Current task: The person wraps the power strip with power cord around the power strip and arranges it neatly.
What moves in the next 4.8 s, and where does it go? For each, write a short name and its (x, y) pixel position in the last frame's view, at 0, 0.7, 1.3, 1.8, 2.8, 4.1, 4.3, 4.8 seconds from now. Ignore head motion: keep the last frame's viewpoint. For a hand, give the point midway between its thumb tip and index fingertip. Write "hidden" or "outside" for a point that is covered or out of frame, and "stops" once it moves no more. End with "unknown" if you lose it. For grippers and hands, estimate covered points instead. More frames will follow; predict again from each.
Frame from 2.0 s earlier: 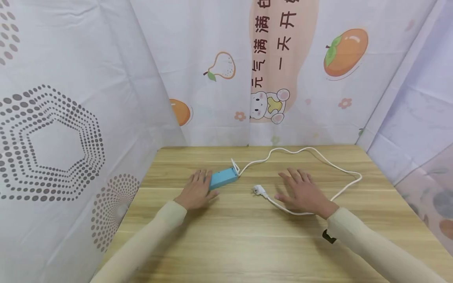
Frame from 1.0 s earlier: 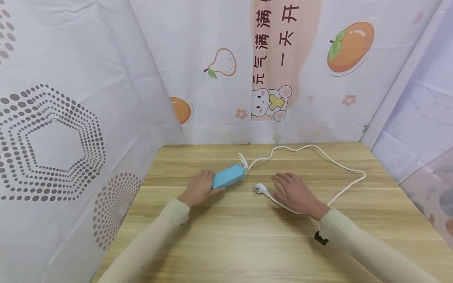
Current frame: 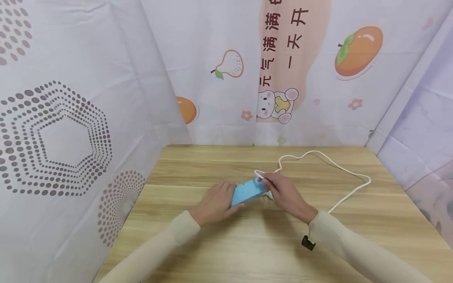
blue power strip with white cord: (245, 193) (244, 184) (243, 182) (244, 191) (249, 202) (241, 187) (242, 190) (245, 208)
left hand: (237, 199) (237, 186) (236, 183) (239, 193) (241, 211) (235, 193) (238, 194) (242, 212)
right hand: (260, 183) (261, 191) (269, 197) (268, 194) (261, 190) (262, 196) (262, 197) (264, 200)

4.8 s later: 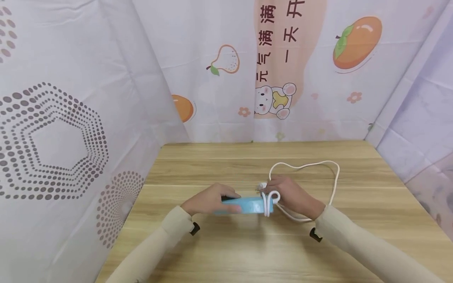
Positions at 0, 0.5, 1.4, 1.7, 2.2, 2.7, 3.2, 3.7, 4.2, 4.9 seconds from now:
blue power strip with white cord: (244, 206) (248, 208) (242, 187) (238, 182) (237, 185) (242, 189) (244, 206) (250, 214) (244, 195) (236, 178)
left hand: (241, 210) (241, 213) (235, 195) (232, 188) (233, 186) (238, 192) (242, 211) (243, 219) (239, 202) (231, 184)
right hand: (263, 197) (261, 194) (260, 189) (259, 188) (263, 189) (261, 196) (262, 199) (260, 196) (260, 188) (260, 187)

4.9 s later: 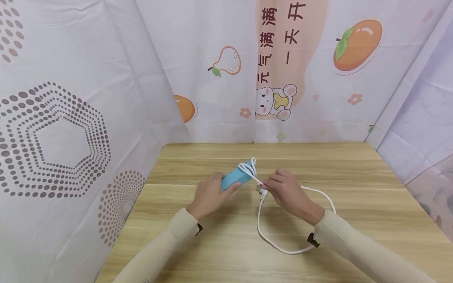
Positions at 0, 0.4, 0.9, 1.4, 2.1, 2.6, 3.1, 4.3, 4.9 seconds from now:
blue power strip with white cord: (236, 178) (234, 178) (244, 194) (253, 214) (249, 201) (244, 188) (236, 178) (243, 193) (253, 219)
left hand: (231, 184) (232, 181) (241, 198) (247, 219) (243, 208) (237, 196) (231, 185) (241, 197) (246, 224)
right hand: (260, 188) (262, 191) (267, 192) (261, 191) (261, 187) (259, 183) (258, 191) (260, 204) (262, 203)

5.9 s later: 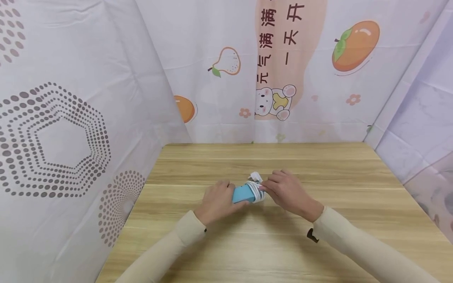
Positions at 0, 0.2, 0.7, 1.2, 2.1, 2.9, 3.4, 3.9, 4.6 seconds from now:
blue power strip with white cord: (244, 193) (241, 189) (240, 185) (237, 179) (245, 194) (251, 222) (251, 213) (246, 200) (241, 185)
left hand: (238, 200) (236, 196) (235, 192) (233, 184) (244, 196) (245, 226) (245, 220) (242, 207) (237, 193)
right hand: (261, 191) (260, 191) (256, 193) (259, 196) (255, 206) (257, 206) (258, 198) stops

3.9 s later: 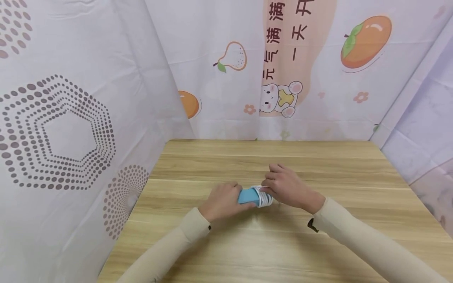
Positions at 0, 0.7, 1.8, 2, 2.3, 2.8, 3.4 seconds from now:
blue power strip with white cord: (250, 197) (245, 182) (250, 185) (254, 196) (259, 208) (262, 215) (260, 203)
left hand: (245, 204) (241, 190) (248, 189) (251, 200) (254, 214) (255, 220) (255, 206)
right hand: (262, 191) (261, 193) (257, 203) (259, 202) (260, 205) (263, 203) (258, 192)

